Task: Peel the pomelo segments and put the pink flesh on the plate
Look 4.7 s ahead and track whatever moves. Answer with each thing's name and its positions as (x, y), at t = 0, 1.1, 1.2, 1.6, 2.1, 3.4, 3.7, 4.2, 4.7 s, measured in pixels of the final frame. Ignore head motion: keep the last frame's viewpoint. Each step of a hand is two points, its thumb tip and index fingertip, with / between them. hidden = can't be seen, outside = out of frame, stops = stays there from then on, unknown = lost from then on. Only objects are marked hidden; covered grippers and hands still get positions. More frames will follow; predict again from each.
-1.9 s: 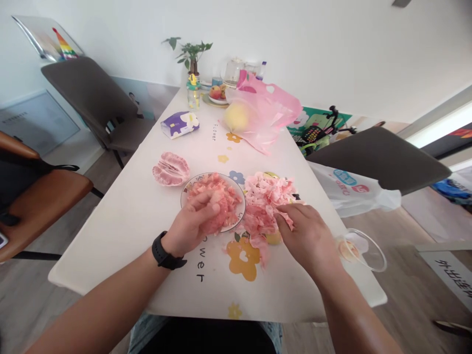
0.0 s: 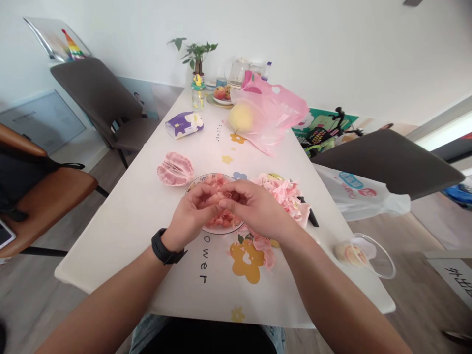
pink pomelo flesh segment: (219, 204) (211, 204) (207, 201) (200, 196) (223, 200) (223, 198) (222, 198) (218, 198) (218, 199)
left hand: (225, 204)/(218, 194) (220, 202)/(215, 193) (218, 199)/(211, 191) (208, 195)/(204, 187) (223, 195)/(226, 199) (225, 198)/(220, 194) (223, 196)/(221, 192) (219, 195)/(216, 189) (219, 198)/(217, 193)
right hand: (220, 199)/(215, 195) (239, 187)/(236, 192) (245, 186)/(241, 191) (248, 191)/(241, 185) (235, 195)/(231, 191) (227, 200)/(230, 205) (225, 201)/(230, 205) (224, 200)/(226, 201) (227, 206)/(233, 212)

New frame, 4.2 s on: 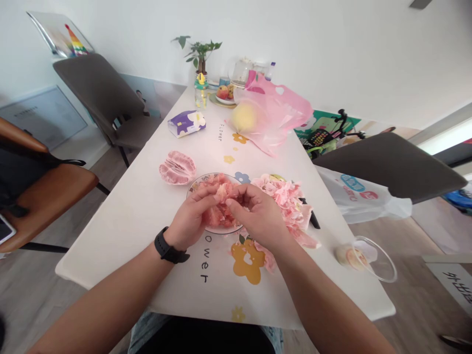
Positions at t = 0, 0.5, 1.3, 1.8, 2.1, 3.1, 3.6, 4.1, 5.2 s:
pink pomelo flesh segment: (221, 199) (221, 200) (222, 203) (215, 204) (218, 204) (203, 210) (199, 201) (198, 194) (227, 204)
left hand: (222, 196)/(219, 190) (223, 198)/(220, 194) (225, 200)/(224, 196) (225, 197)/(223, 200) (226, 197)/(225, 202) (213, 190)/(210, 203) (204, 179)/(203, 181) (203, 191)/(204, 184) (230, 207)/(225, 196)
right hand: (227, 200)/(229, 202) (230, 206)/(236, 212) (231, 201)/(233, 210) (235, 205)/(235, 194) (233, 201)/(226, 201) (239, 222)/(230, 224) (282, 206)/(276, 206) (294, 215)/(284, 215) (236, 208)/(233, 192)

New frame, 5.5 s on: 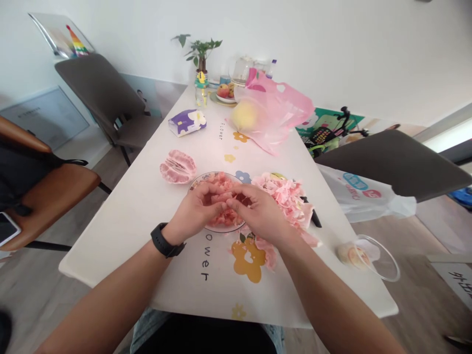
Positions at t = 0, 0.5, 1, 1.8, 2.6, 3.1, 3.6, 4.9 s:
pink pomelo flesh segment: (224, 201) (226, 196) (220, 197) (205, 188) (229, 196) (227, 198) (226, 202) (227, 202)
left hand: (230, 203)/(223, 194) (228, 199)/(222, 190) (226, 197)/(220, 189) (211, 187)/(206, 180) (224, 199)/(226, 197) (221, 201)/(228, 201) (222, 202)/(224, 209) (222, 204)/(228, 206)
right hand: (229, 198)/(224, 198) (230, 196)/(229, 196) (230, 193)/(231, 190) (248, 186)/(249, 179) (229, 197)/(229, 179) (229, 201)/(224, 180) (231, 206)/(220, 180) (233, 208)/(226, 177)

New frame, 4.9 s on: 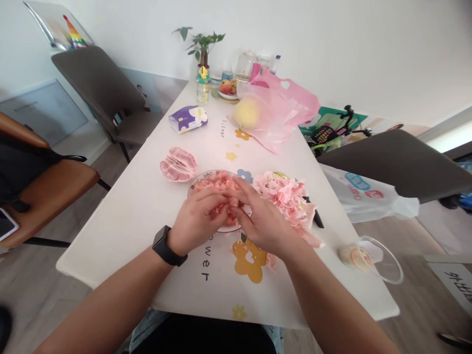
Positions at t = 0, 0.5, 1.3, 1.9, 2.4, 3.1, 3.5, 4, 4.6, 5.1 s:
pink pomelo flesh segment: (230, 202) (230, 200) (228, 200) (225, 197) (221, 198) (209, 191) (212, 191) (210, 190) (218, 195) (223, 199)
left hand: (225, 204)/(231, 205) (225, 207)/(229, 210) (219, 203)/(222, 209) (218, 195)/(217, 201) (228, 194)/(220, 204) (219, 188)/(213, 198) (219, 189)/(212, 193) (217, 189)/(211, 189) (226, 192)/(221, 195) (220, 201)/(222, 202)
right hand: (236, 207)/(230, 175) (235, 210)/(224, 179) (233, 208)/(225, 195) (235, 202)/(238, 179) (236, 199)/(243, 180) (247, 197)/(247, 183) (251, 202)/(251, 185) unknown

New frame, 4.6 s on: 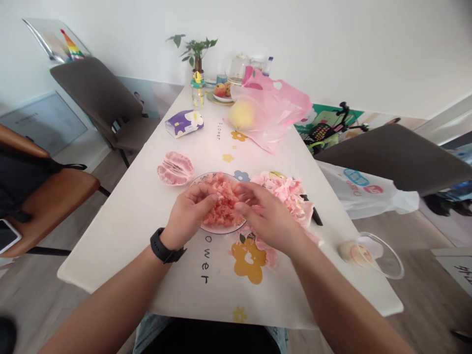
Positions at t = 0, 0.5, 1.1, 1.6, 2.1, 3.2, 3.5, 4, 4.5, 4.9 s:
pink pomelo flesh segment: (213, 198) (219, 201) (201, 184) (214, 197) (206, 198) (223, 200) (223, 201) (219, 199) (220, 200) (210, 195)
left hand: (220, 194)/(216, 197) (216, 203)/(218, 205) (206, 182)/(203, 184) (219, 192)/(217, 201) (207, 199)/(215, 189) (222, 196)/(220, 193) (222, 196)/(221, 194) (219, 195)/(217, 205) (222, 197)/(220, 203) (213, 189)/(213, 191)
right hand: (240, 200)/(236, 187) (225, 197)/(225, 207) (227, 176)/(217, 176) (228, 196)/(222, 199) (304, 206)/(297, 206) (230, 202)/(228, 197) (223, 203)/(224, 199) (227, 201)/(228, 198) (230, 203)/(233, 199) (245, 198)/(247, 194)

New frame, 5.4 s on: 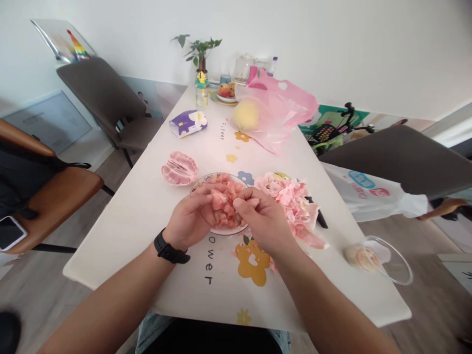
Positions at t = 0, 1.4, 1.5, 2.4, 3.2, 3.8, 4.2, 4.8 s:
left hand: (216, 195)/(224, 188) (224, 196)/(227, 190) (224, 196)/(227, 189) (229, 201)/(230, 192) (221, 196)/(224, 180) (224, 198)/(226, 183) (227, 202)/(230, 187) (215, 193)/(216, 182)
right hand: (234, 200)/(238, 206) (228, 200)/(230, 202) (227, 199)/(229, 202) (239, 196)/(243, 205) (264, 218)/(266, 225) (285, 204)/(285, 210) (249, 208)/(245, 206) (243, 202)/(242, 205)

